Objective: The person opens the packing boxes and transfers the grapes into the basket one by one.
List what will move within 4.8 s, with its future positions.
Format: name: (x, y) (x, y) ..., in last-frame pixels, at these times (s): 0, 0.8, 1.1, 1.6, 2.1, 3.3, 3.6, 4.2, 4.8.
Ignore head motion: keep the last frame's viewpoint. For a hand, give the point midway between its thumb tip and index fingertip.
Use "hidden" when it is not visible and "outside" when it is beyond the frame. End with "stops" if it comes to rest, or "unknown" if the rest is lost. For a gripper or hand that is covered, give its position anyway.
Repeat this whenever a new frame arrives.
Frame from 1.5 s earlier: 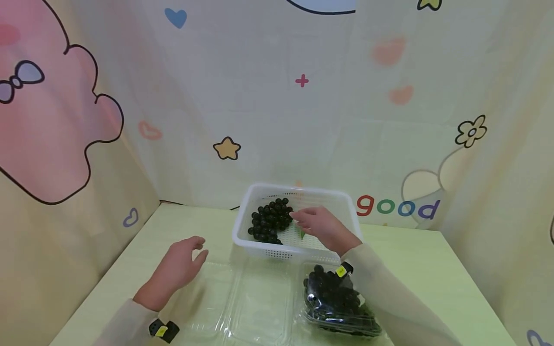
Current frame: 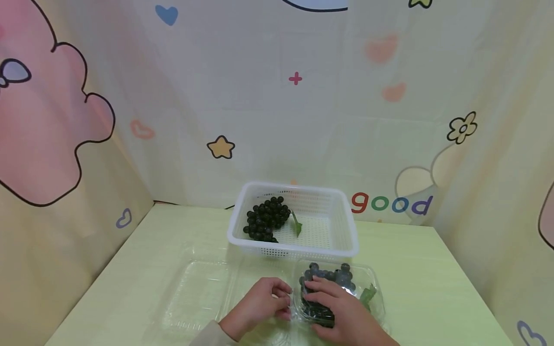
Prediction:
right hand: (307, 303) (306, 305) (304, 305) (302, 303) (302, 303) (300, 296) (310, 299) (352, 304) (354, 301)

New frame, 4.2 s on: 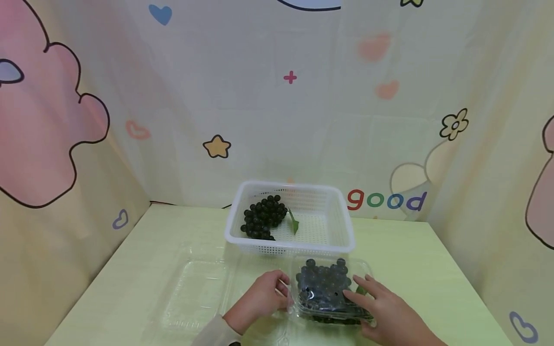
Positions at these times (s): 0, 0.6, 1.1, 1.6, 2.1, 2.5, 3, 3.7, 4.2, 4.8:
clear plastic clamshell box: (334, 291) (334, 290) (335, 290) (347, 289) (364, 285) (374, 282) (382, 281) (388, 285) (395, 285) (396, 280)
dark grape bunch with large green leaves: (328, 290) (328, 290) (328, 290) (339, 290) (357, 287) (368, 283) (377, 282) (386, 289) (390, 295) (389, 299)
left hand: (293, 286) (293, 287) (294, 284) (309, 291) (331, 292) (343, 290) (349, 287) (351, 285) (353, 285) (347, 282)
right hand: (349, 299) (351, 296) (346, 292) (349, 287) (370, 283) (380, 279) (389, 273) (403, 270) (408, 249) (412, 222)

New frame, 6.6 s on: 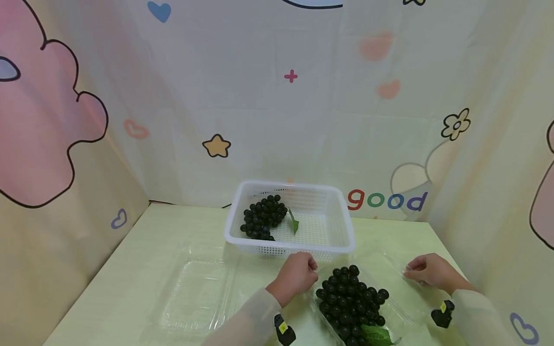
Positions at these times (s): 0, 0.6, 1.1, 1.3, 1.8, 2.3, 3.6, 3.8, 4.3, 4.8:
clear plastic clamshell box: (374, 298) (374, 298) (372, 300) (372, 301) (364, 304) (356, 306) stops
dark grape bunch with large green leaves: (351, 304) (351, 304) (350, 304) (348, 305) (337, 303) (328, 302) (325, 303) (325, 302) (321, 301) (320, 298)
left hand: (315, 266) (304, 271) (317, 298) (315, 294) (307, 280) (298, 276) stops
right hand: (399, 266) (385, 260) (367, 276) (364, 277) (357, 281) (351, 280) (338, 275) (332, 278) (312, 283) (309, 279)

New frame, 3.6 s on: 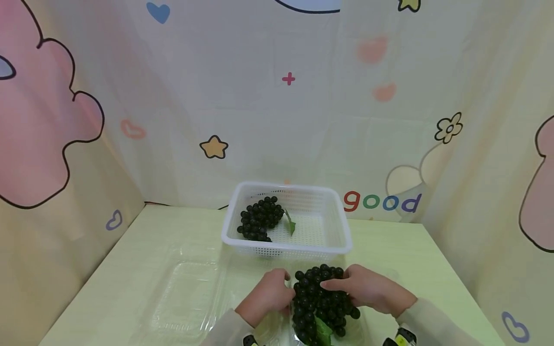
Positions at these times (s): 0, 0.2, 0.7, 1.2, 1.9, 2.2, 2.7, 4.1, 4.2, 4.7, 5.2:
dark grape bunch with large green leaves: (322, 303) (322, 302) (318, 301) (317, 299) (316, 297) (315, 294) (315, 289) (324, 248) (324, 244) (325, 224) (321, 203)
right hand: (335, 275) (329, 278) (309, 284) (306, 280) (308, 279) (309, 278) (311, 273) (323, 240) (322, 238) (323, 221) (318, 202)

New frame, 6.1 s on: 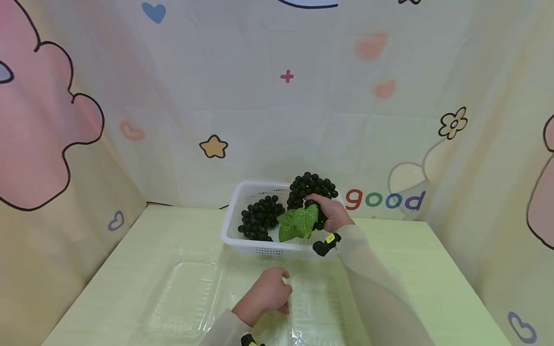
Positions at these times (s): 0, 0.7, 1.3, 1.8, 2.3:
dark grape bunch with large green leaves: (311, 201) (309, 212) (308, 216) (306, 221) (305, 223)
right hand: (307, 198) (310, 204) (308, 206) (311, 210) (314, 210)

